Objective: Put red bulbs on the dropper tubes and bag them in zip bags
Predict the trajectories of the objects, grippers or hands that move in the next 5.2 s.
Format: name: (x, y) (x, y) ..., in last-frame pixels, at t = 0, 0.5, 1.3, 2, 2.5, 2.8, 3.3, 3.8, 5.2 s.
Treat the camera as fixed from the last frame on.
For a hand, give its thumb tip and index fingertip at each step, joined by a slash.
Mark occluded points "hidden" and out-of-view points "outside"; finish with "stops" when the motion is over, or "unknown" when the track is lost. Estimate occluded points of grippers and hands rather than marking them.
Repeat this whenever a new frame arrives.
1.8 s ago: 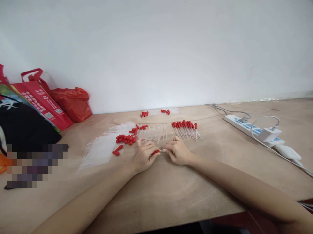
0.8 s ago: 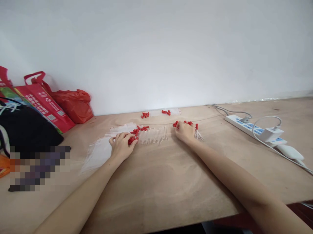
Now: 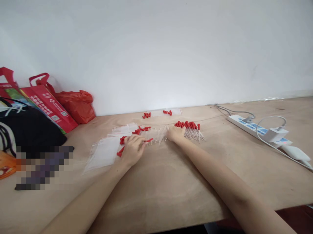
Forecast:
red rubber bulb: (149, 140) (159, 151) (160, 150) (160, 153) (158, 152) (159, 153) (162, 151) (174, 123) (173, 125)
clear dropper tube: hidden (172, 144) (168, 150) (168, 152) (168, 150) (168, 152) (167, 151) (177, 128) (177, 133)
left hand: (146, 142)/(146, 143) (160, 152)/(161, 152) (162, 150)/(164, 151) (164, 154)/(165, 154) (161, 152)/(161, 152) (163, 154)/(163, 155) (162, 153)/(165, 153) (145, 144)/(144, 136) (135, 140)/(133, 142)
right hand: (170, 133)/(170, 134) (179, 147)/(173, 145) (173, 152)/(168, 151) (173, 152)/(170, 154) (173, 152)/(172, 153) (172, 152)/(172, 154) (171, 153)/(169, 154) (175, 128)/(178, 129) (181, 139)/(179, 139)

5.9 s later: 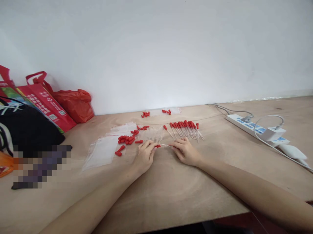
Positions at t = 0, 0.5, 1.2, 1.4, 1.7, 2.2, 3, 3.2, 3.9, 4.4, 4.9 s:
red rubber bulb: (158, 146) (159, 151) (158, 155) (159, 155) (157, 149) (169, 124) stops
clear dropper tube: (166, 146) (166, 151) (166, 152) (166, 153) (163, 149) (172, 129) hidden hidden (172, 132) stops
red rubber bulb: (139, 142) (139, 142) (139, 142) (139, 142) (139, 142) (139, 142) (141, 140) (143, 140) (157, 148) stops
clear dropper tube: hidden hidden hidden hidden hidden hidden hidden (162, 132) (165, 146) (164, 148) (165, 149)
left hand: (155, 147)/(160, 147) (160, 152)/(161, 153) (161, 154)/(162, 157) (161, 154)/(162, 156) (157, 149)/(159, 149) (134, 145)/(129, 142) (141, 141)/(142, 141) (144, 142)/(146, 138) (157, 149)/(160, 147) (156, 148)/(160, 148) (158, 149)/(159, 151)
right hand: (174, 149)/(168, 148) (172, 151)/(168, 151) (169, 151)/(171, 156) (168, 153)/(170, 157) (168, 152)/(166, 154) (172, 128)/(172, 128) (162, 132)/(162, 133) (163, 130)/(165, 132) (173, 149)/(167, 146) (171, 151)/(165, 148) (170, 153)/(164, 150)

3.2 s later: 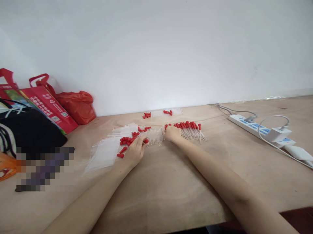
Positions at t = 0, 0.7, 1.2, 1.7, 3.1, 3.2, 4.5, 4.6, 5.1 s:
red rubber bulb: (146, 141) (160, 149) (160, 148) (160, 149) (163, 156) (163, 156) (172, 125) (172, 125) hidden
clear dropper tube: (164, 133) (167, 147) (167, 149) (168, 151) (168, 155) (168, 155) (175, 130) hidden hidden
left hand: (146, 143)/(148, 139) (159, 150)/(163, 149) (159, 149)/(163, 149) (161, 150)/(162, 152) (165, 156)/(164, 159) (165, 157)/(165, 159) (139, 149)/(133, 145) (136, 150)/(130, 146) (134, 141)/(131, 140)
right hand: (165, 131)/(167, 133) (176, 150)/(169, 147) (174, 152)/(167, 149) (173, 154)/(167, 151) (171, 154)/(171, 158) (171, 154)/(172, 159) (176, 128)/(176, 129) (173, 128)/(173, 129) (164, 133)/(165, 134)

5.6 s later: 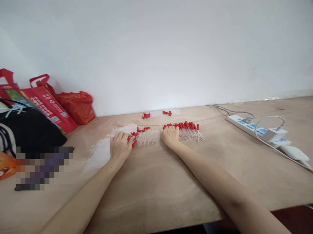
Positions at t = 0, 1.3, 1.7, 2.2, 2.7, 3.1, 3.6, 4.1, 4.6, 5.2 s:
red rubber bulb: (130, 138) (159, 149) (160, 152) (160, 154) (159, 157) (161, 154) (174, 129) (171, 124) hidden hidden
clear dropper tube: hidden (167, 149) (167, 152) (167, 154) (167, 155) (166, 154) (178, 133) (175, 129) hidden hidden
red rubber bulb: hidden (151, 143) (151, 143) (151, 143) (151, 143) (151, 143) (151, 143) (152, 144) (155, 151) (153, 148)
left hand: (134, 137)/(132, 139) (159, 151)/(162, 149) (161, 151)/(163, 153) (162, 154)/(163, 156) (164, 157)/(164, 159) (162, 154)/(164, 156) (151, 147)/(144, 130) (151, 146)/(154, 142) (155, 153)/(159, 153) (154, 150)/(157, 144)
right hand: (165, 131)/(166, 131) (172, 149)/(173, 150) (171, 152)/(173, 152) (171, 153)/(174, 154) (168, 154)/(170, 158) (167, 155)/(167, 158) (176, 133)/(176, 136) (172, 127)/(176, 127) (159, 133)/(162, 133) (160, 131)/(162, 132)

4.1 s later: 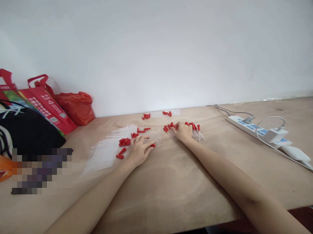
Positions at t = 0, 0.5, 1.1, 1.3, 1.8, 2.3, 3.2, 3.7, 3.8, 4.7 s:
red rubber bulb: (153, 146) (156, 152) (154, 150) (155, 150) (159, 151) (160, 154) (161, 157) (162, 156) (159, 153) (180, 126)
clear dropper tube: hidden (159, 135) (159, 130) (168, 140) (167, 150) (167, 154) (168, 155) (167, 155) (167, 152) (182, 130)
left hand: (151, 147)/(155, 143) (156, 155)/(159, 154) (155, 151)/(158, 145) (157, 151)/(159, 150) (161, 153)/(162, 152) (161, 154)/(164, 157) (163, 157)/(164, 158) (163, 156)/(163, 158) (162, 154)/(162, 156) (153, 150)/(153, 143)
right hand: (173, 127)/(176, 128) (159, 134)/(163, 134) (161, 132)/(163, 133) (172, 142)/(170, 142) (173, 153)/(168, 151) (177, 152)/(168, 152) (173, 154)/(170, 156) (170, 154)/(170, 159) (169, 153)/(168, 156) (179, 129)/(181, 130)

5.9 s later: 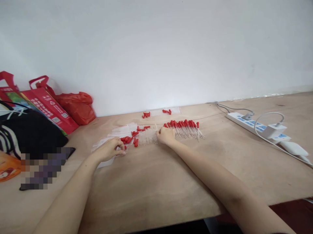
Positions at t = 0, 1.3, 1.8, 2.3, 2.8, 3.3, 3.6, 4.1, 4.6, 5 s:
red rubber bulb: (122, 150) (157, 147) (158, 147) (161, 151) (161, 153) (160, 134) (170, 123) hidden hidden hidden
clear dropper tube: (157, 129) (164, 146) (165, 147) (166, 150) (166, 151) (167, 138) (173, 128) hidden hidden hidden
red rubber bulb: (136, 142) (136, 142) (136, 142) (136, 142) (136, 142) (136, 142) (136, 142) (135, 140) (137, 140) (153, 145)
clear dropper tube: hidden hidden hidden hidden hidden hidden hidden (157, 135) (156, 135) (168, 143)
left hand: (125, 152)/(123, 153) (160, 147)/(162, 146) (160, 148)/(161, 147) (162, 150)/(162, 152) (163, 152)/(163, 154) (154, 146)/(151, 132) (147, 147)/(140, 136) (138, 143)/(135, 143) (137, 141)/(137, 143) (153, 147)/(158, 145)
right hand: (158, 132)/(160, 135) (170, 148)/(169, 148) (171, 148)/(169, 148) (171, 150)/(170, 151) (169, 151)/(171, 155) (170, 140)/(169, 141) (172, 127)/(173, 126) (158, 131)/(161, 134) (155, 131)/(158, 134) (173, 146)/(170, 145)

